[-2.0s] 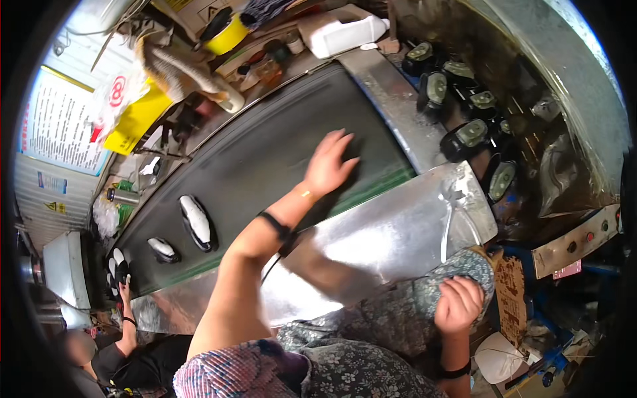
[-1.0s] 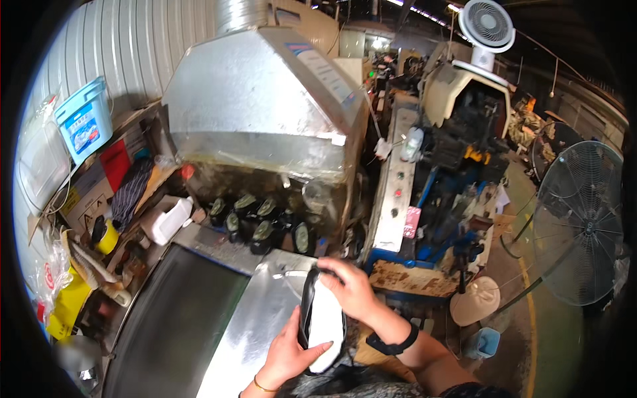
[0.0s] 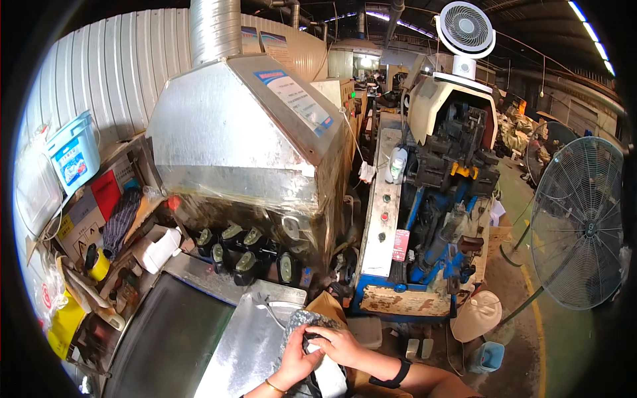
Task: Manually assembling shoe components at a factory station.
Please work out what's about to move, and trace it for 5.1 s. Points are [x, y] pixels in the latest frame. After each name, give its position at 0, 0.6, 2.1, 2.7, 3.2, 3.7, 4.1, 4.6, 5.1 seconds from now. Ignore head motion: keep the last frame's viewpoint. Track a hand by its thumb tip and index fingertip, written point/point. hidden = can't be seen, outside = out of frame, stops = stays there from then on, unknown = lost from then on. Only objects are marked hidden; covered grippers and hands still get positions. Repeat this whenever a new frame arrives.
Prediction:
black shoe with white insole: [326, 370] [310, 367] [305, 371] [304, 365] [307, 375] [293, 375] [259, 279] [267, 283] [271, 277]
left hand: [323, 351]/[306, 326] [308, 348]/[300, 328] [280, 324]/[307, 327] [306, 341]/[308, 331] [302, 342]/[302, 330] [279, 340]/[276, 327] [235, 268]/[252, 266] [232, 269]/[214, 256] [253, 271]/[237, 261]
right hand: [312, 342]/[307, 328] [330, 344]/[323, 348] [327, 333]/[318, 324] [307, 334]/[298, 331] [307, 348]/[296, 331] [280, 343]/[269, 329] [280, 253]/[273, 247] [261, 287]/[275, 260] [267, 282]/[284, 264]

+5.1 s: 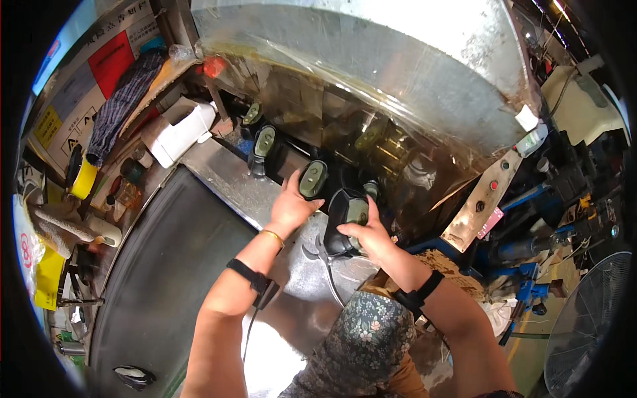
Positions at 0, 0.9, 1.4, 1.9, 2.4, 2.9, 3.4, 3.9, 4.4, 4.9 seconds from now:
black shoe with white insole: [347, 221] [320, 186] stops
black shoe with white insole: [133, 377] [133, 377] [139, 360] [365, 379] [372, 394] [370, 383] [375, 383] [372, 387] [354, 385] [359, 385]
black shoe on green last: [313, 183] [297, 169] stops
left hand: [321, 200]/[298, 175] [210, 290]/[198, 276] [141, 354]/[134, 357] outside/[318, 364] [381, 375]/[355, 330] [376, 361]/[365, 323] [380, 366]/[374, 337] [364, 359]/[368, 331] [339, 383]/[332, 367] [362, 330]/[381, 326]
right hand: [341, 227]/[366, 198] [376, 349]/[372, 339] [357, 349]/[347, 343] [403, 334]/[421, 299] [374, 365]/[374, 348] [378, 358]/[378, 331] [396, 355]/[381, 340] [380, 379]/[382, 350] [360, 383]/[381, 352] [382, 373]/[386, 343]

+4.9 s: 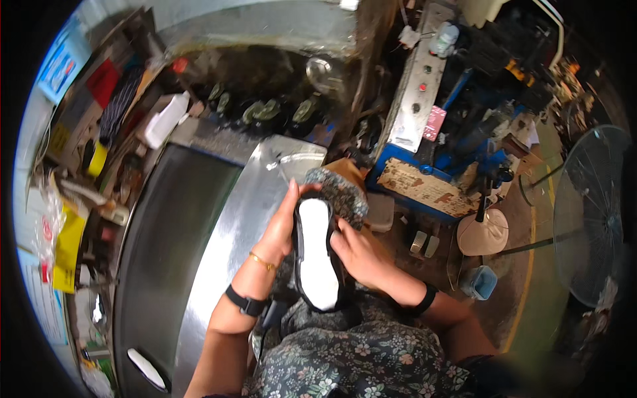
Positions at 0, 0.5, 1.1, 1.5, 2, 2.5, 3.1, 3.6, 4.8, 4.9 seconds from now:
black shoe with white insole: [317, 252] [331, 241] [339, 253] [346, 261] [291, 281] [232, 224] [267, 75] hidden hidden hidden
left hand: [297, 183]/[321, 188] [310, 203]/[318, 194] [312, 206]/[319, 196] [309, 206]/[316, 195] [220, 253]/[249, 255] [188, 262]/[200, 251] [265, 90]/[263, 81] [296, 93]/[288, 89] [291, 154]/[294, 147] [272, 192]/[273, 179]
right hand: [334, 233]/[337, 212] [314, 201]/[305, 198] [321, 216]/[312, 194] [317, 218]/[308, 194] [286, 283]/[266, 263] [313, 223]/[301, 221] [311, 226]/[300, 225] [302, 227]/[289, 227] [315, 220]/[300, 224] [323, 219]/[310, 220]

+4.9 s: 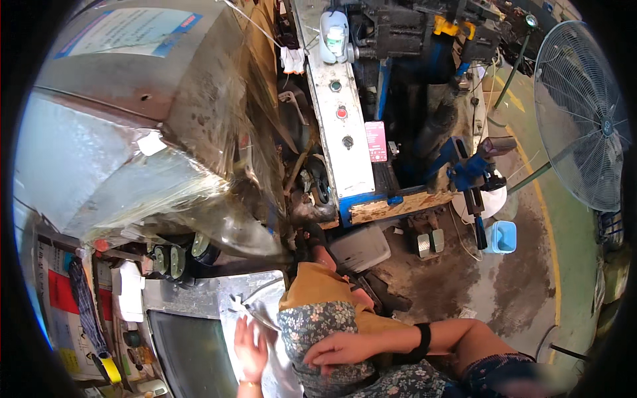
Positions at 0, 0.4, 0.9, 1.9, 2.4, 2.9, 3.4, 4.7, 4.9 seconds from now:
left hand: [259, 334]/[251, 322] outside/[267, 388] [334, 345]/[323, 330] [356, 337]/[352, 327] stops
right hand: [317, 361]/[307, 363] [465, 224]/[471, 209] [455, 203]/[459, 210] [458, 208]/[461, 214] stops

